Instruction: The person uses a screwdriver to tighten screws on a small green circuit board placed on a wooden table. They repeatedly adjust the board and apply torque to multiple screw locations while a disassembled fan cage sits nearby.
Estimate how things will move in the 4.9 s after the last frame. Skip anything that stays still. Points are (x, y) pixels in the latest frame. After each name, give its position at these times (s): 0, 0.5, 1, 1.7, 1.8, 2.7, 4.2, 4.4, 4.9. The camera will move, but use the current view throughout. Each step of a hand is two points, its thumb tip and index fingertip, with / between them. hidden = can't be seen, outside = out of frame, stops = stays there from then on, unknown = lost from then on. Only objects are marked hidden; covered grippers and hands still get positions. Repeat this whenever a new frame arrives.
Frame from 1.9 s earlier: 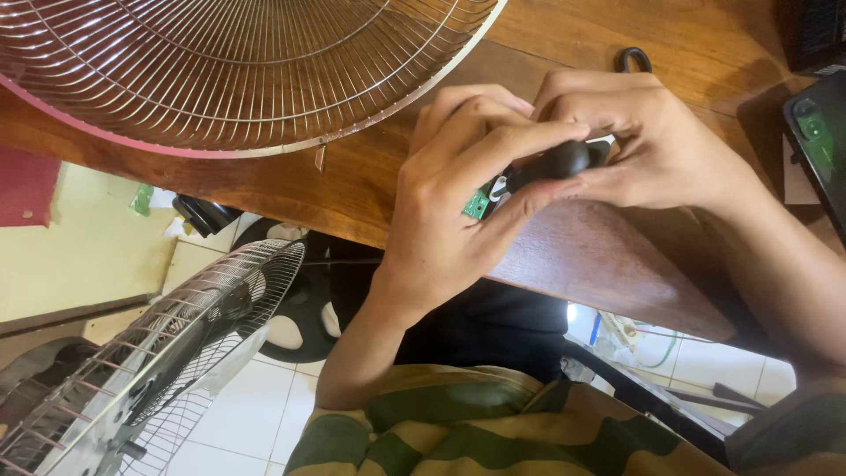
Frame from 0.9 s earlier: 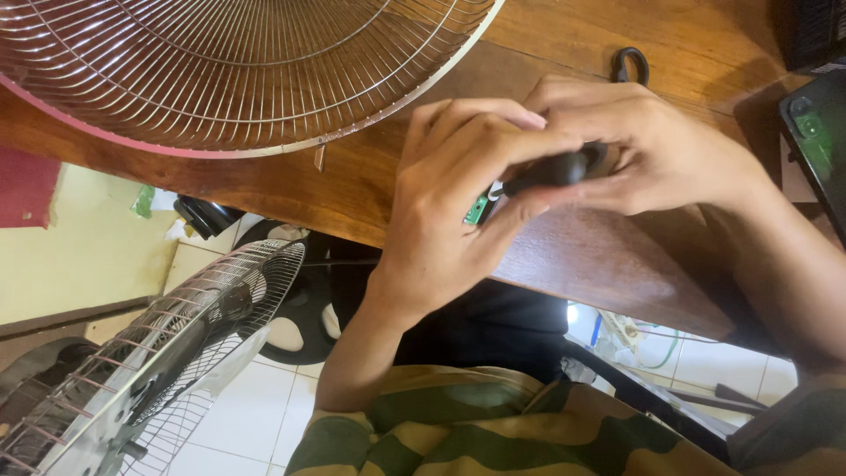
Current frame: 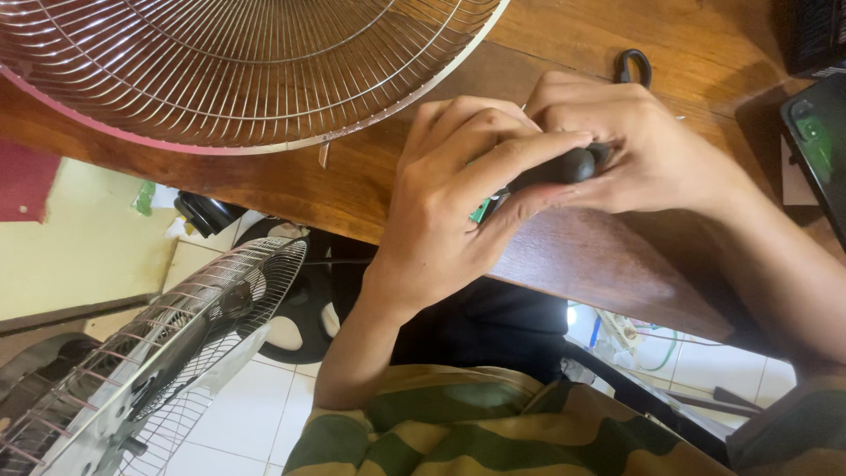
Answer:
black-handled screwdriver: (556, 169) (527, 157) (547, 170) (548, 170) (547, 180) (545, 169) (539, 194) (545, 184) (541, 177)
left hand: (566, 196)/(571, 135) (547, 188)/(545, 115) (561, 201)/(574, 129) (560, 198)/(558, 141) (566, 215)/(548, 155) (557, 194)/(551, 140) (581, 224)/(567, 145) (570, 202)/(571, 142) (565, 193)/(565, 135)
right hand: (533, 218)/(556, 173) (529, 201)/(522, 154) (540, 206)/(540, 168) (547, 212)/(527, 167) (538, 219)/(540, 172) (526, 211)/(543, 170) (538, 225)/(539, 191) (539, 222)/(528, 178) (535, 215)/(538, 178)

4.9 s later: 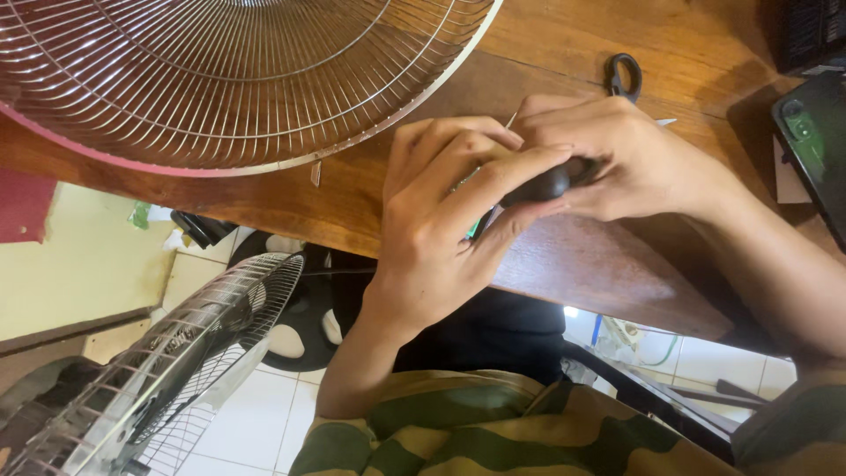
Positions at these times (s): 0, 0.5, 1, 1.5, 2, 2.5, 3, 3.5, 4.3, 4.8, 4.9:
black-handled screwdriver: (535, 186) (541, 173) (554, 187) (545, 183) (574, 43) (563, 48) (557, 49) (555, 46) (569, 36) (583, 30) (583, 30)
green circuit board in black housing: (475, 225) (475, 225) (475, 225) (475, 225) (467, 186) (470, 179) (471, 177) (471, 185) (441, 201) stops
left hand: (560, 205)/(558, 149) (550, 201)/(564, 127) (556, 209)/(589, 132) (533, 213)/(530, 159) (510, 236)/(485, 198) (499, 218)/(487, 206) (505, 219)/(492, 189) (504, 209)/(489, 199) (499, 179)/(512, 159) (511, 123)/(512, 106) (508, 127)/(509, 106)
right hand: (531, 223)/(533, 185) (523, 211)/(521, 171) (545, 213)/(541, 182) (522, 217)/(532, 188) (591, 5)/(564, 39) (570, 26)/(547, 43) (555, 34)/(539, 46) (554, 35)/(540, 47) (563, 28)/(557, 44) (573, 20)/(566, 38) (575, 17)/(568, 36)

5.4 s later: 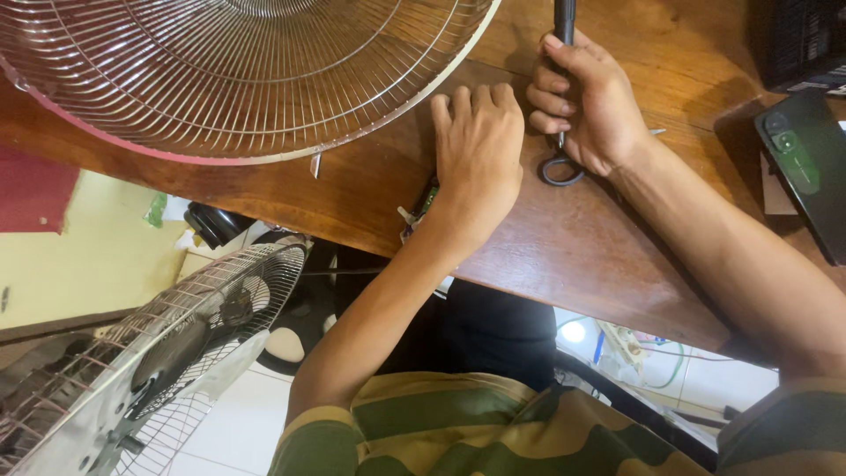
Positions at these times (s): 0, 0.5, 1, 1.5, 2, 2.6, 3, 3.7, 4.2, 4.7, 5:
small white plastic tab with two holes: hidden hidden hidden hidden hidden (409, 177) (420, 169) (410, 175) (403, 180) (405, 186) (404, 196)
left hand: (497, 141)/(503, 115) (500, 137)/(508, 109) (502, 134)/(508, 116) (502, 135)/(508, 105) (502, 99)/(511, 68) (422, 177)/(402, 158) (424, 174)/(418, 159) (397, 177)/(407, 158) (398, 188)/(386, 173) (397, 189)/(393, 177) (396, 197)/(391, 187)
right hand: (554, 39)/(555, 57) (556, 42)/(561, 58) (555, 43)/(561, 57) (556, 41)/(561, 57) (553, 45)/(557, 55) (543, 53)/(549, 61) (543, 52)/(552, 63) (542, 56)/(559, 74) (543, 55)/(552, 67) (538, 57)/(547, 65) (536, 60)/(547, 70)

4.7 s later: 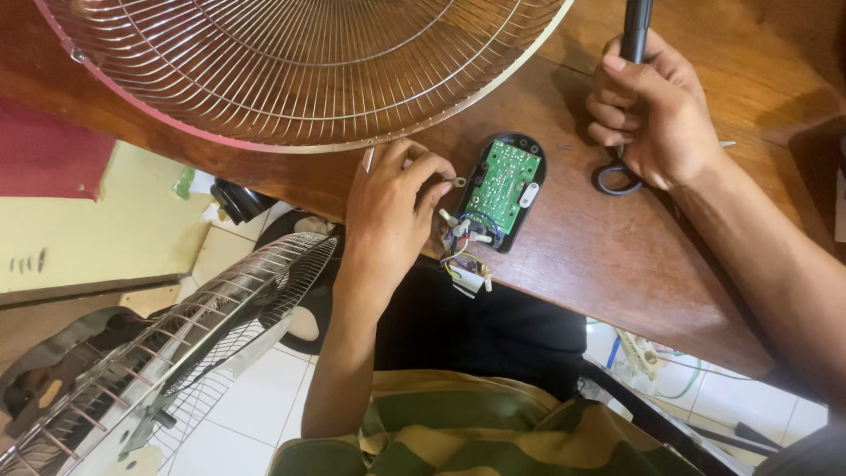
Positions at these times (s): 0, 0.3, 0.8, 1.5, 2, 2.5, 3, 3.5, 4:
small white plastic tab with two holes: (456, 182) (455, 193) (447, 183) (487, 180) (498, 188) (502, 190) (485, 173) stops
left hand: (448, 184)/(446, 172) (446, 193)/(442, 182) (440, 185)/(433, 177) (486, 184)/(481, 173) (494, 203)/(485, 177) (499, 196)/(488, 183) (480, 177)/(468, 172) (481, 183)/(475, 174) (487, 176)/(477, 171)

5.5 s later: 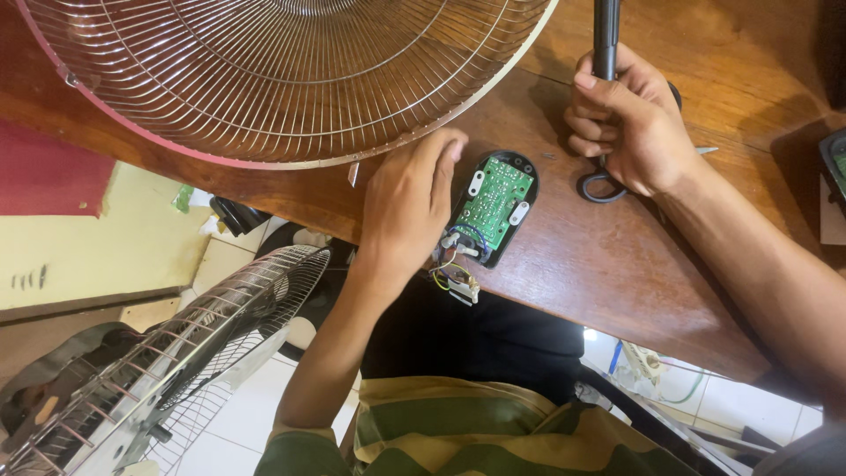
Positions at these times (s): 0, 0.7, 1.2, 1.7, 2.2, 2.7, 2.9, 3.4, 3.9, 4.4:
black-handled screwdriver: (604, 74) (602, 74) (596, 79) (616, 71) (589, 178) (590, 145) (578, 139) (590, 138) (543, 144) (534, 150)
small metal screw: hidden (471, 106) (484, 136) (499, 170) (517, 211) (517, 182) (517, 178) (521, 181) (489, 173) (491, 178)
left hand: (458, 147)/(458, 138) (485, 115)/(472, 88) (473, 114)/(464, 113) (467, 156)/(463, 151) (513, 216)/(503, 209) (517, 187)/(501, 180) (521, 187)/(506, 179) (505, 194)/(483, 172) (503, 198)/(478, 176) (491, 194)/(470, 194)
right hand: (584, 81)/(591, 87) (582, 86)/(589, 89) (579, 90)/(585, 94) (601, 72)/(609, 91) (541, 222)/(529, 192) (534, 184)/(526, 179) (539, 184)/(527, 181) (538, 179)/(528, 172) (505, 180)/(502, 168) (504, 186)/(500, 174)

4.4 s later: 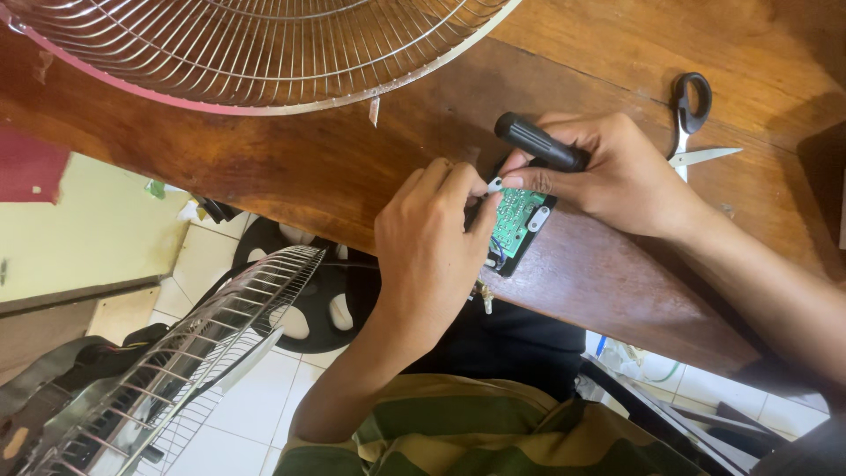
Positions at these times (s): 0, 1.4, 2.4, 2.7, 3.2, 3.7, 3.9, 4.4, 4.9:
black-handled screwdriver: (549, 148) (536, 150) (529, 146) (534, 155) (522, 201) (534, 185) (539, 185) (686, 105) (575, 91)
left hand: (498, 196)/(475, 197) (495, 193)/(470, 199) (494, 195)/(466, 205) (492, 202)/(469, 210) (485, 205)/(462, 208) stops
right hand: (513, 188)/(508, 174) (502, 184)/(497, 174) (495, 184)/(502, 175) (494, 186)/(505, 177) (512, 203)/(500, 177) (520, 197)/(509, 177) (522, 192)/(511, 172) (676, 97)/(653, 159) (573, 57)/(567, 137)

